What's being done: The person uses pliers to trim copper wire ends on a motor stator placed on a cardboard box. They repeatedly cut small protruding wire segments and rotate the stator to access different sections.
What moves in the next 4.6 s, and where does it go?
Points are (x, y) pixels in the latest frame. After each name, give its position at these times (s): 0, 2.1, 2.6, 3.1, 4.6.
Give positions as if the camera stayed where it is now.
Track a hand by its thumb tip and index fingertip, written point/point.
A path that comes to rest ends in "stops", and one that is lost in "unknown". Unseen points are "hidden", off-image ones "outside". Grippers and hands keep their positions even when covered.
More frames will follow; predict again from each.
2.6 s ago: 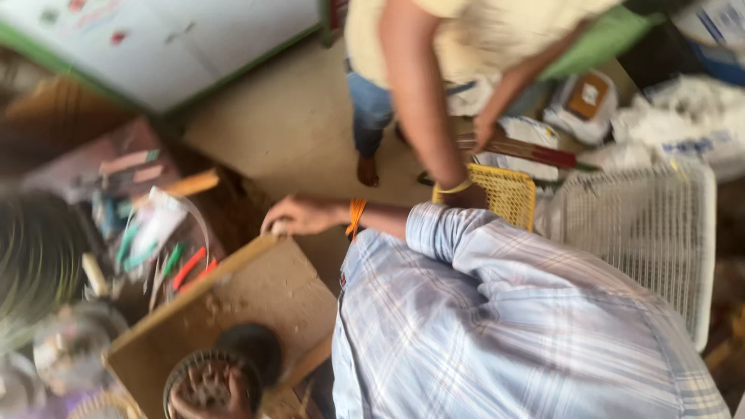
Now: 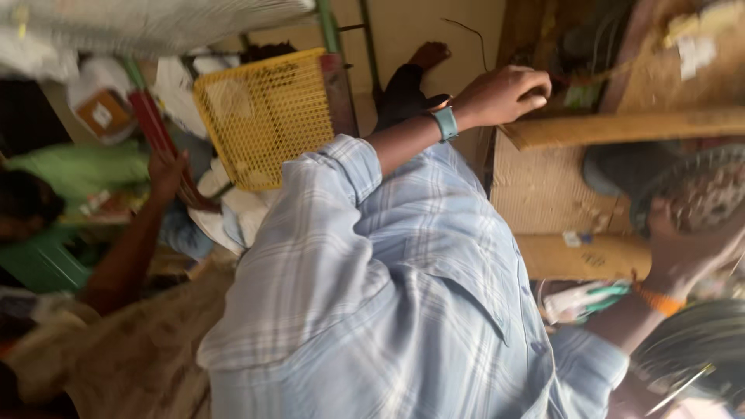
round motor stator with copper windings: (702, 196) hidden (682, 210) (677, 208) outside
left hand: (542, 100)/(539, 94) (619, 119)/(614, 124) (666, 160)/(658, 156) (684, 127)/(666, 124) (622, 212)/(616, 215)

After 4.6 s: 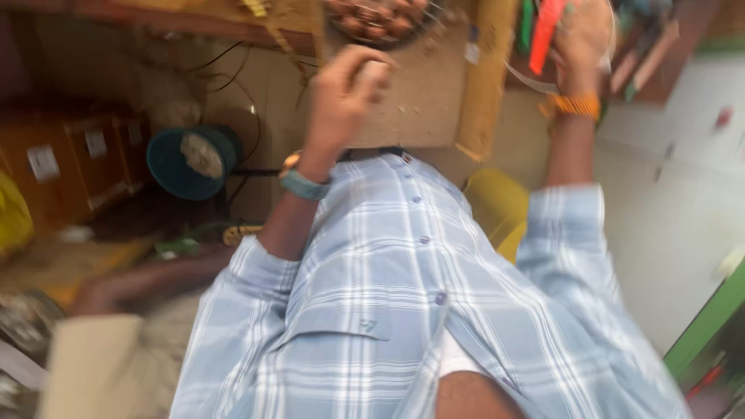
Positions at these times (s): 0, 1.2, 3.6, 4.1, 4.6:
round motor stator with copper windings: (378, 12) (378, 12) (366, 21) outside outside
red-handled cutting pliers: (547, 26) outside (368, 74) (391, 71) (402, 48)
left hand: (382, 68)/(389, 67) (323, 21)/(335, 2) (343, 27)/(340, 9) unknown
right hand: outside/(581, 7) outside (401, 101)/(382, 85) (408, 85)/(407, 76) (434, 62)/(407, 50)

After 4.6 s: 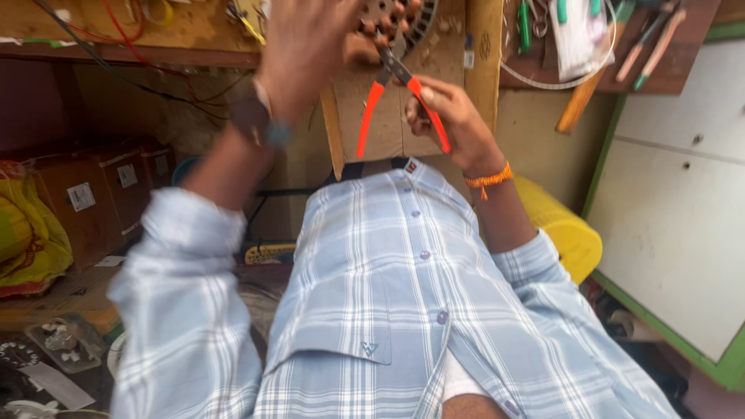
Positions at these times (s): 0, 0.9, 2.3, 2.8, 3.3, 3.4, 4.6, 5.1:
round motor stator with copper windings: (382, 17) (363, 13) (363, 29) (368, 43) (374, 59) (374, 60) (373, 64) hidden
red-handled cutting pliers: (393, 79) (372, 87) (502, 101) (461, 103) (447, 71) (439, 72) (400, 89) (396, 81)
left hand: (348, 39)/outside (339, 60)/(284, 3) (358, 54)/(352, 27) unknown
right hand: (423, 90)/(399, 79) (390, 101)/(344, 120) (482, 113)/(475, 114) (478, 119)/(470, 96) (459, 85)/(463, 60) (455, 85)/(460, 55) (432, 109)/(419, 96) (427, 98)/(418, 92)

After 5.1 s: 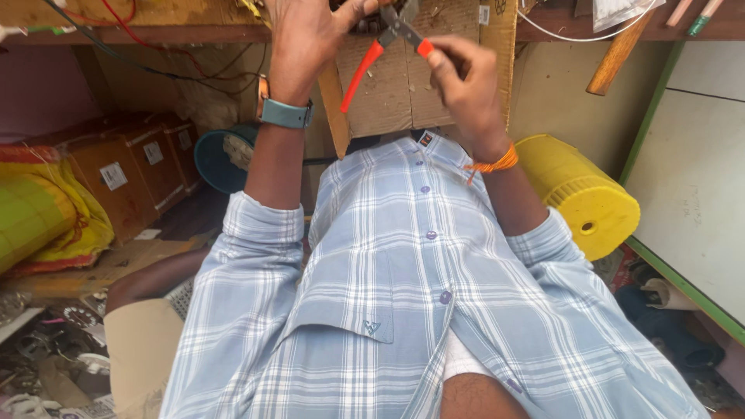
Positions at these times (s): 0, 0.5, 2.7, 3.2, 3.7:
red-handled cutting pliers: (396, 37) (383, 9) (371, 32) (460, 22) (424, 36)
right hand: (432, 55)/(423, 49) (423, 28)/(408, 15) (367, 73)/(371, 75) (439, 57)/(431, 60) (438, 50)/(435, 26)

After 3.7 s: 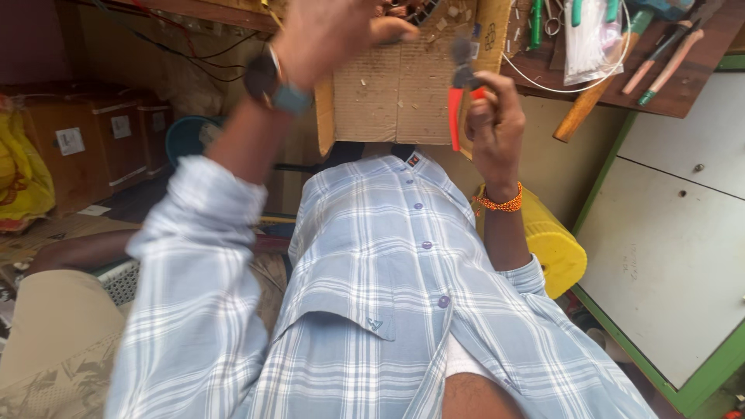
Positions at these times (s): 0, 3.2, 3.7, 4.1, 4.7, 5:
round motor stator with copper windings: hidden (383, 24) (383, 24) (392, 8) outside outside
red-handled cutting pliers: (463, 86) (416, 57) (421, 62) (403, 66) (414, 60) (423, 36)
right hand: (475, 100)/(472, 80) (447, 81)/(423, 55) (428, 70)/(395, 97) (402, 99)/(385, 106) (409, 96)/(412, 105) (429, 53)/(421, 70)

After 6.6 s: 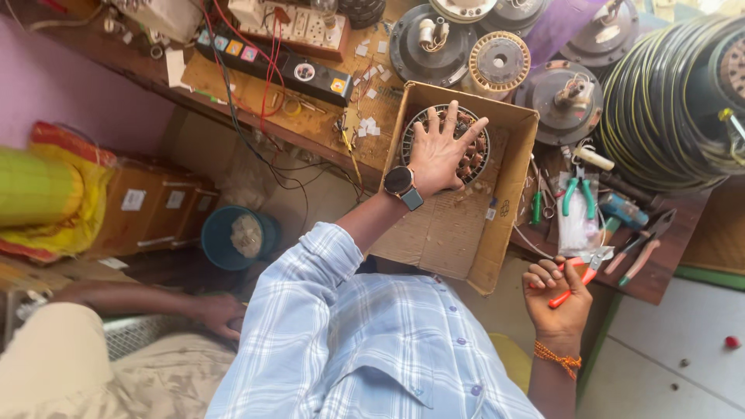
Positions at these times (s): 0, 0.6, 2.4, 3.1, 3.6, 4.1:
round motor stator with copper windings: (446, 145) (446, 152) hidden (435, 192) (441, 188) hidden
red-handled cutting pliers: (584, 270) (546, 282) (437, 234) (428, 234) (438, 228) (445, 224)
left hand: (458, 190)/(485, 116) (429, 195)/(480, 137) unknown
right hand: (571, 260)/(564, 261) (527, 285)/(512, 278) (454, 254)/(450, 241) (444, 249)/(440, 241) (457, 248)/(441, 246) (461, 246)/(445, 233)

